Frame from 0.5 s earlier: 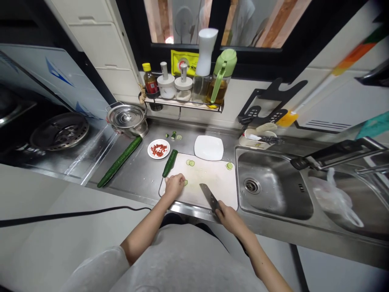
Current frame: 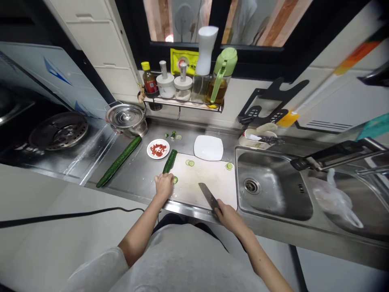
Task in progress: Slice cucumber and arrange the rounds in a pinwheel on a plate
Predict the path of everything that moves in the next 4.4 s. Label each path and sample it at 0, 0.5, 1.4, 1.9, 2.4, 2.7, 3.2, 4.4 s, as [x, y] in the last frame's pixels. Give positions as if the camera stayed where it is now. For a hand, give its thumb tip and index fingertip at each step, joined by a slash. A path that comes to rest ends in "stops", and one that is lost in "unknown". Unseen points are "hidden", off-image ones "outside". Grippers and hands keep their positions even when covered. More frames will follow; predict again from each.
kitchen knife: [209, 196] [210, 195] [207, 194] [199, 192] [197, 191] [197, 191] [198, 192] [208, 201]
cucumber slice: [191, 163] [192, 163] [190, 182] [189, 182] [189, 182] [189, 182] [191, 183] [177, 181]
left hand: [171, 179]/[173, 180] [187, 168]/[189, 164] [186, 180]/[189, 179] [184, 179]/[187, 179] [184, 179]/[188, 179] [184, 179]/[188, 179] [187, 182]/[189, 180] [173, 180]/[176, 180]
right hand: [217, 208]/[216, 206] [218, 207]/[217, 204] [215, 206]/[214, 205] [209, 204]/[205, 201] [208, 203]/[204, 199] [208, 203]/[203, 199] [210, 204]/[204, 199] [219, 213]/[213, 207]

